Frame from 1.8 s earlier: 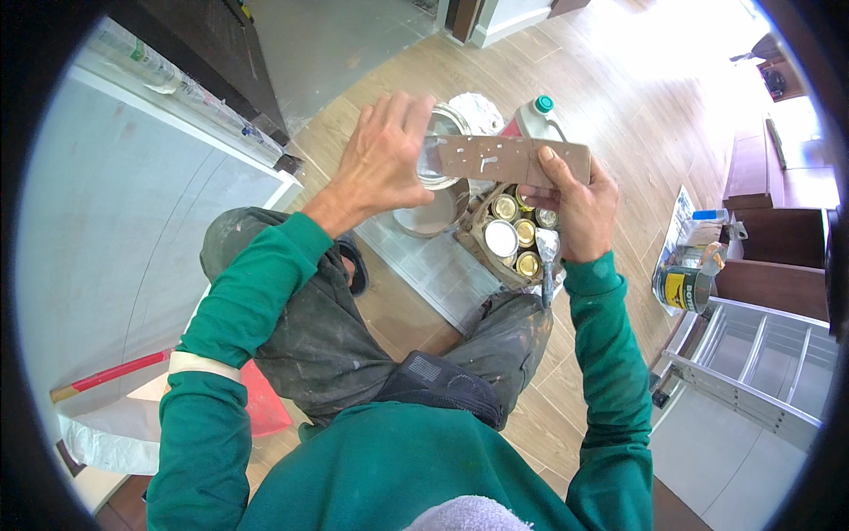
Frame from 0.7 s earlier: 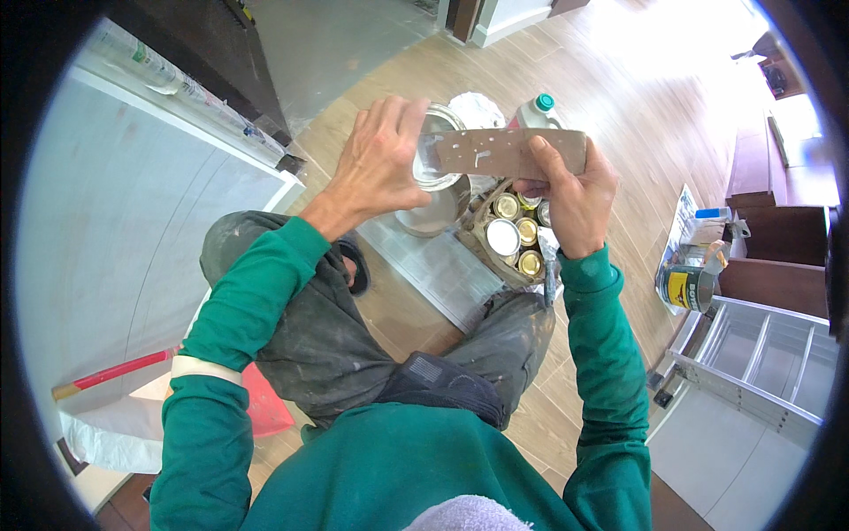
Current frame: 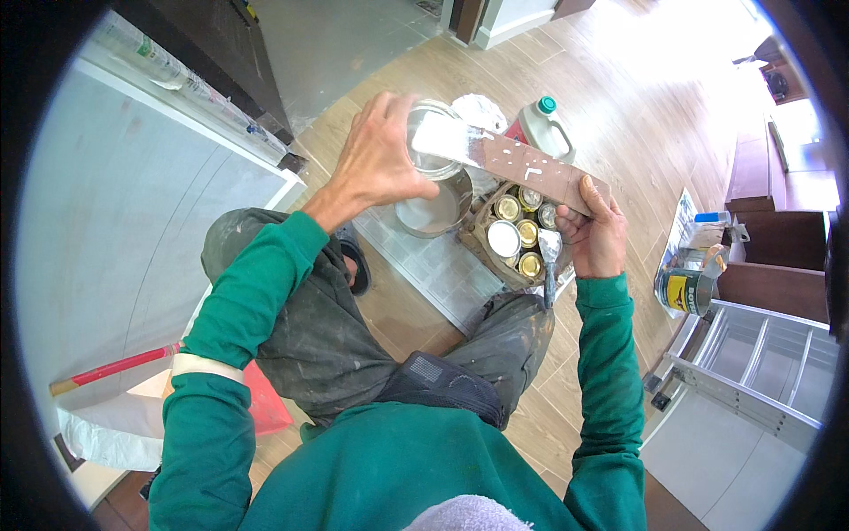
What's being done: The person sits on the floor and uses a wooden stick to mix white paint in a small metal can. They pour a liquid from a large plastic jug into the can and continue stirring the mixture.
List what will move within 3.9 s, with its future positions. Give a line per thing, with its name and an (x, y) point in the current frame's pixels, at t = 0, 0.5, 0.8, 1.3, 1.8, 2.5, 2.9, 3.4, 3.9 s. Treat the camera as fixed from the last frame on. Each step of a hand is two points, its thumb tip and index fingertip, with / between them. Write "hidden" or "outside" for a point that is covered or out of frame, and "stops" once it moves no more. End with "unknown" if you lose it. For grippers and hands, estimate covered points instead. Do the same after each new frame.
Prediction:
flat wooden stirring stick: (511, 161) (515, 159) (511, 167) (511, 163) (506, 165) (536, 164) (466, 191) (434, 209) (439, 196)
small can of white paint: (434, 141) (431, 142) (431, 142) (432, 143) (417, 140) (391, 140) (378, 155) (422, 267) (471, 258)
left hand: (425, 177)/(414, 99) (426, 178)/(405, 99) (426, 178)/(409, 102) (428, 181)/(409, 103) (419, 172)/(396, 95) (411, 153)/(369, 85) (383, 167)/(347, 90) (406, 310)/(413, 234) (463, 287)/(462, 236)
right hand: (588, 179)/(578, 179) (592, 174)/(587, 171) (588, 185)/(583, 168) (590, 190)/(586, 167) (572, 205)/(584, 174) (586, 231)/(605, 215) (498, 203)/(499, 177) (448, 210)/(443, 203) (448, 206)/(444, 199)

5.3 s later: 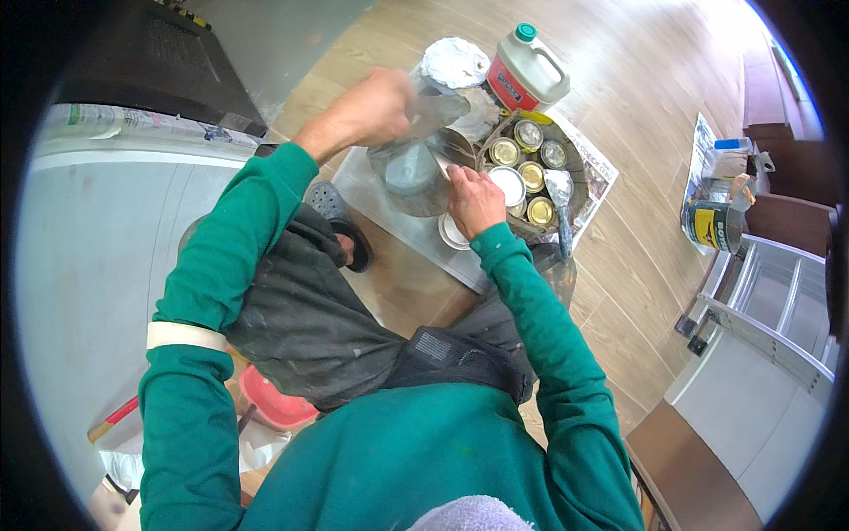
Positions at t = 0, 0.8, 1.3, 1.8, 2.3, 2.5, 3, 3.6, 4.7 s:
flat wooden stirring stick: (443, 166) (439, 167) (422, 172) (410, 170) (432, 158) (434, 185) (423, 189) (424, 177) (426, 155)
left hand: (401, 121)/(402, 114) (410, 125)/(406, 118) (415, 128)/(412, 121) (418, 128)/(413, 120) (418, 124)/(414, 117) (414, 122)/(410, 114) (410, 118)/(403, 113) (412, 118)/(407, 112) (397, 117)/(401, 114)
right hand: (456, 189)/(452, 176) (442, 200)/(444, 190) (434, 212)/(427, 190) (420, 199)/(413, 182) (447, 193)/(437, 172) (448, 215)/(438, 196) (437, 216)/(427, 199) (440, 206)/(434, 187) (434, 189)/(425, 163)

